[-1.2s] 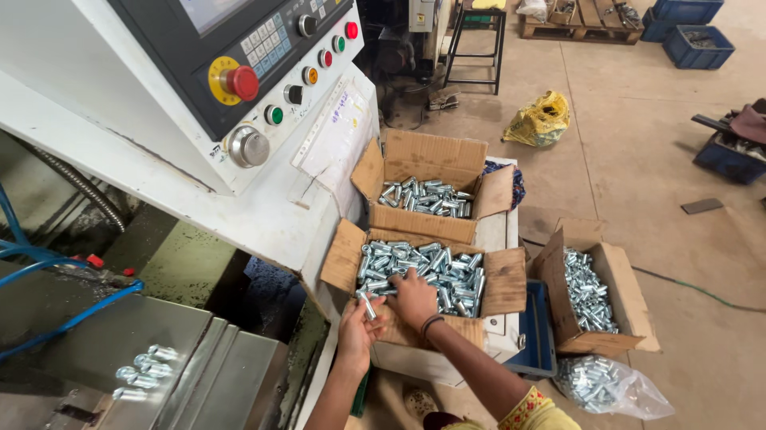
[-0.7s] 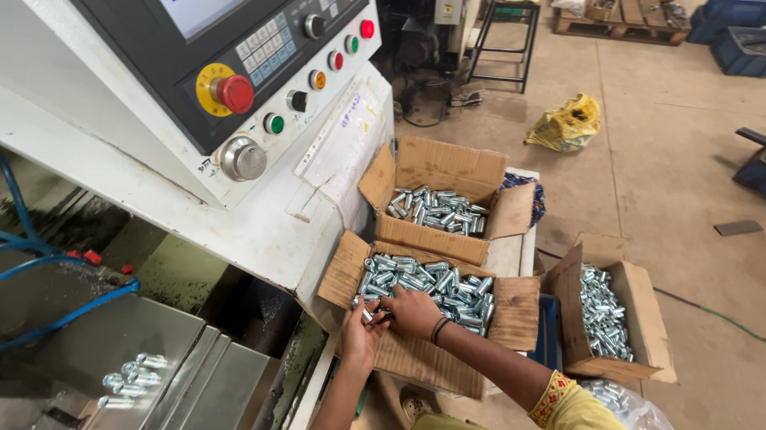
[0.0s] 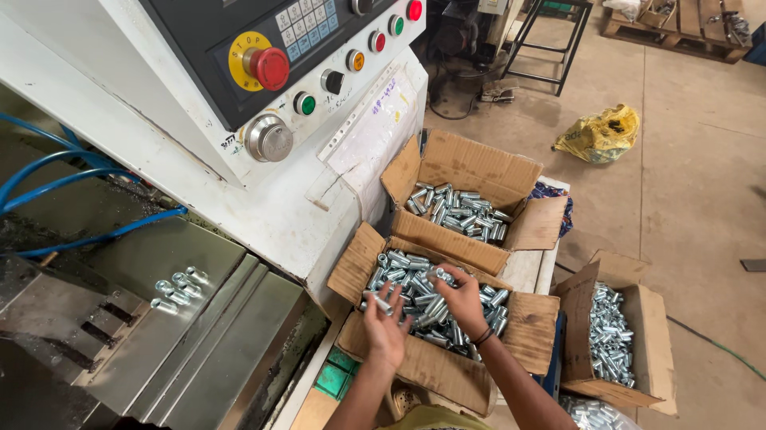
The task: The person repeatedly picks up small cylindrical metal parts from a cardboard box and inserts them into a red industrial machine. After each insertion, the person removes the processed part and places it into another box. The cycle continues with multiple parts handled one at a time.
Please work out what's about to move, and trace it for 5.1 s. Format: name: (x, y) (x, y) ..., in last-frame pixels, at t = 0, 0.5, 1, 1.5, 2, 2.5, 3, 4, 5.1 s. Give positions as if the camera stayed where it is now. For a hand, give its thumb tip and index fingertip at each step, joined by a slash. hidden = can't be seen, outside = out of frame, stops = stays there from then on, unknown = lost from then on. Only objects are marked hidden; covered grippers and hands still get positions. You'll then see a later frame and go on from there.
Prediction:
handful of small silver metal cylinders: (381, 303) (417, 291) (391, 311) outside outside outside outside (24, 429) outside
small silver metal cylinder: hidden hidden (406, 287) (265, 362) (71, 376) outside outside outside outside
left hand: (368, 296)/(389, 283) (402, 275)/(426, 267) (375, 290)/(392, 290) outside outside outside/(7, 409) outside/(27, 396) outside/(36, 394) outside
right hand: (434, 280)/(433, 271) (426, 299)/(426, 288) (400, 299)/(397, 297) (278, 360)/(268, 336) (81, 373)/(72, 370) outside outside outside outside

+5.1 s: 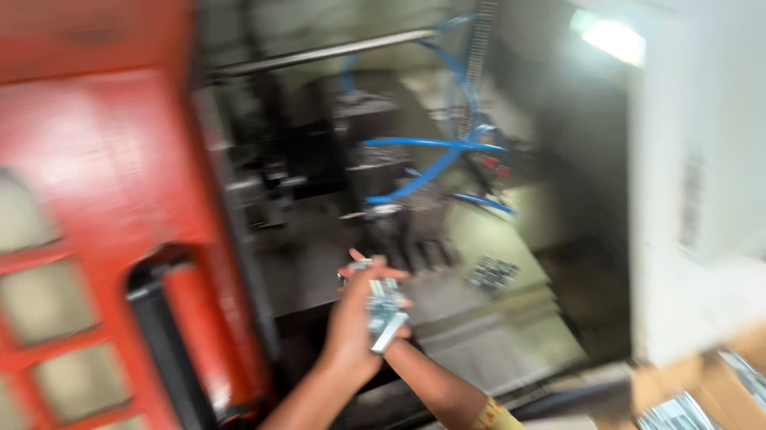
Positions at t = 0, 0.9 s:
small silver metal cylinder: (358, 265) outside
left hand: (371, 268)/(393, 280) (388, 277)/(400, 295)
right hand: (372, 279)/(357, 255) outside

